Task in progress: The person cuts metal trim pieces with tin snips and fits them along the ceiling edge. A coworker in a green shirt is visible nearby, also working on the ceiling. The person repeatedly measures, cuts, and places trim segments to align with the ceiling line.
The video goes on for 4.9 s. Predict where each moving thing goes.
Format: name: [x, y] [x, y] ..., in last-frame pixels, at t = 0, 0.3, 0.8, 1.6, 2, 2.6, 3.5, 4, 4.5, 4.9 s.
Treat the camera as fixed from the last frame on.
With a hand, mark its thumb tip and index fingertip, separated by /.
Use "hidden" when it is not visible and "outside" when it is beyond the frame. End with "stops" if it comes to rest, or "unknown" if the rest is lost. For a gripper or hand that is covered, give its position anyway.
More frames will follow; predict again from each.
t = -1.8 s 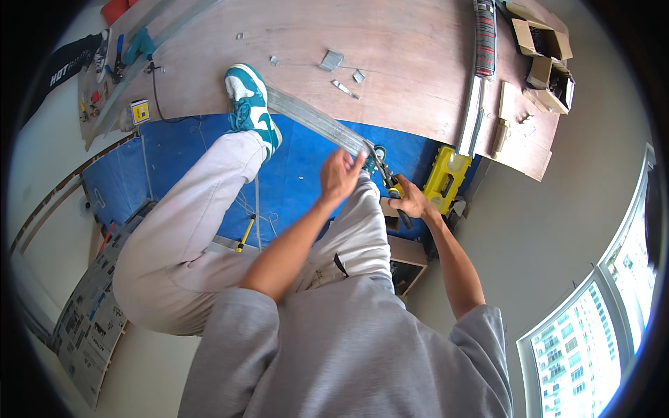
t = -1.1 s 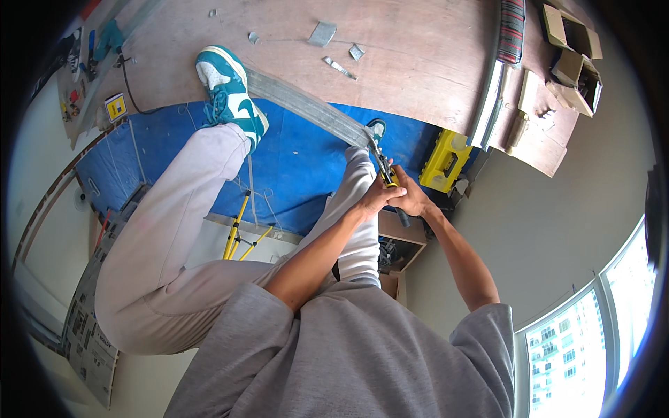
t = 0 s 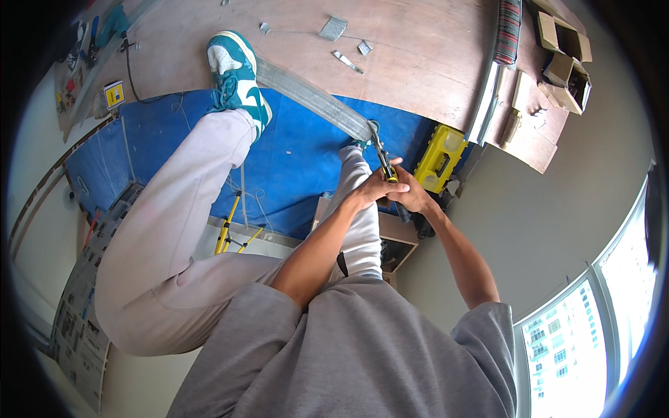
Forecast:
yellow and black tin snips: [386, 165] [387, 164] [390, 160] [396, 157] [396, 156] [393, 155] [402, 162] [394, 186] [427, 86] [417, 52]
short grey metal channel: [309, 97] [309, 97] [309, 97] [309, 97] [309, 97] [309, 97] [309, 97] [317, 87] [231, 54] [193, 39]
left hand: [405, 186]/[403, 170] [404, 187]/[406, 167] [408, 185]/[408, 164] [419, 183]/[417, 164] [418, 178]/[415, 166] [420, 172]/[415, 169] [338, 95]/[321, 107] [354, 96]/[334, 82] [288, 30]/[265, 31] [279, 15]/[259, 16]
right hand: [385, 195]/[383, 171] [384, 195]/[392, 169] [388, 200]/[394, 177] [398, 194]/[401, 164] [397, 191]/[397, 169] [397, 190]/[397, 172] [403, 186]/[417, 172] [395, 222]/[397, 197] [411, 127]/[454, 115] [402, 84]/[446, 64]

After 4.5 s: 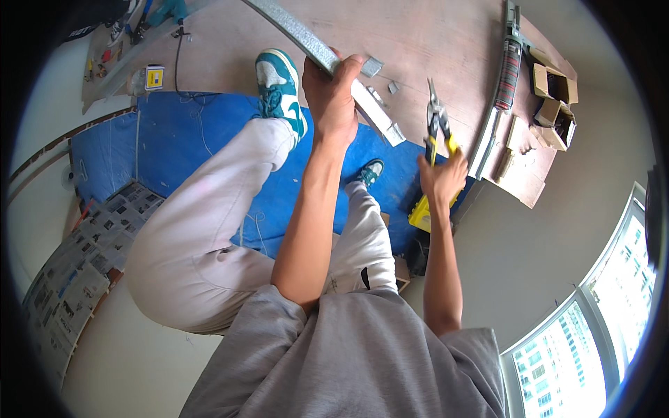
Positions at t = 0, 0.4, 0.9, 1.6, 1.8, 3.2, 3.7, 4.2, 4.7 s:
yellow and black tin snips: [438, 125] [435, 95] [424, 79] [424, 79] [424, 79] [424, 79] [424, 79] [424, 79] hidden
short grey metal channel: [328, 61] [321, 44] [328, 13] [348, 8] [387, 14] outside hidden hidden hidden
left hand: [355, 58]/[336, 54] [355, 45]/[336, 42] [365, 25]/[341, 16] [392, 36]/[354, 23] [408, 40]/[370, 28] [386, 44]/[355, 18] unknown
right hand: [421, 160]/[457, 151] [420, 120]/[455, 107] [388, 111]/[397, 105] [403, 87]/[406, 94] [412, 91]/[420, 99] [425, 77]/[435, 84] unknown

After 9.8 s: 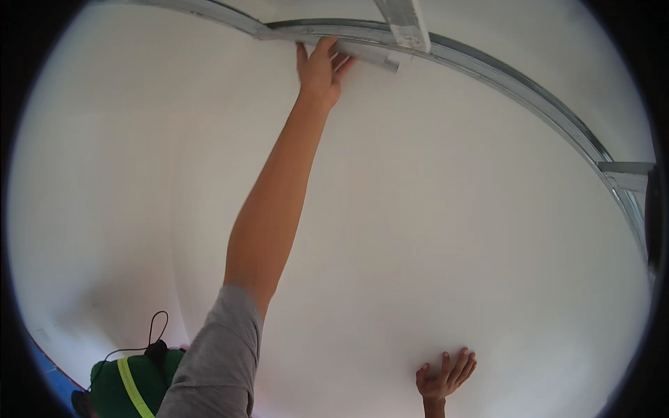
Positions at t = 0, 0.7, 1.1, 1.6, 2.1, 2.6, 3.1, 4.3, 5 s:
short grey metal channel: [340, 49] outside outside hidden hidden outside outside hidden hidden
left hand: [336, 40]/[300, 42] outside/[359, 402] outside unknown
right hand: [430, 364]/[449, 351] outside outside unknown

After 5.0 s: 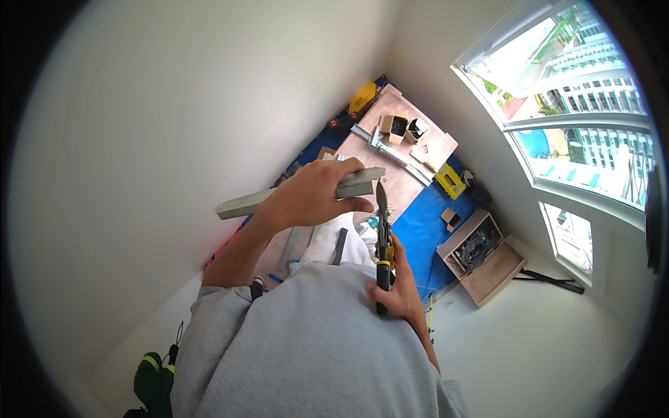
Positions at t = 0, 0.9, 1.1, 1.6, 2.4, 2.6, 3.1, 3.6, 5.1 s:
yellow and black tin snips: [384, 242] [363, 259] [362, 257] [363, 250] [368, 248] [367, 247] [368, 243] [369, 242] [364, 248]
short grey metal channel: [298, 193] [290, 227] [290, 226] [298, 224] [305, 219] [306, 218] [310, 213] [311, 211] [317, 216]
left hand: [374, 210]/[358, 179] [350, 242]/[342, 209] [347, 238]/[341, 207] [351, 234]/[342, 205] [357, 228]/[350, 199] [360, 224]/[352, 197] [363, 220]/[355, 194] [365, 219]/[357, 190] [361, 241]/[344, 206]
right hand: [372, 287]/[391, 234] [355, 307]/[381, 252] [354, 305]/[380, 251] [357, 300]/[383, 247] [365, 298]/[388, 243] [365, 298]/[389, 242] [365, 295]/[388, 239] [366, 293]/[388, 237] [358, 284]/[386, 248]

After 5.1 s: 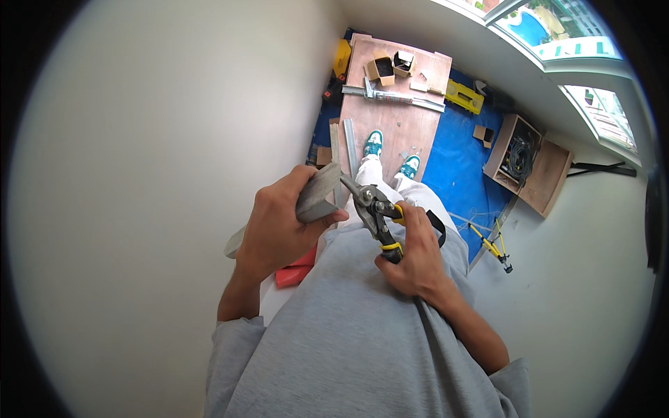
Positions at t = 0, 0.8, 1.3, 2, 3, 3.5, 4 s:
yellow and black tin snips: [376, 212] [370, 199] [367, 193] [362, 192] [389, 196] [386, 197] [377, 212]
short grey metal channel: [293, 209] [315, 164] [324, 153] [333, 151] [294, 184] [287, 206] [292, 170]
left hand: [350, 214]/[319, 185] [326, 167]/[319, 166] [323, 164]/[317, 161] [333, 166]/[323, 160] [323, 196]/[323, 181] [311, 203]/[328, 193] [315, 184]/[311, 176]
right hand: [382, 253]/[397, 204] [376, 236]/[384, 214] [370, 228]/[379, 211] [363, 217]/[368, 208] [394, 233]/[400, 206] [384, 238]/[391, 211] [380, 269]/[380, 233]

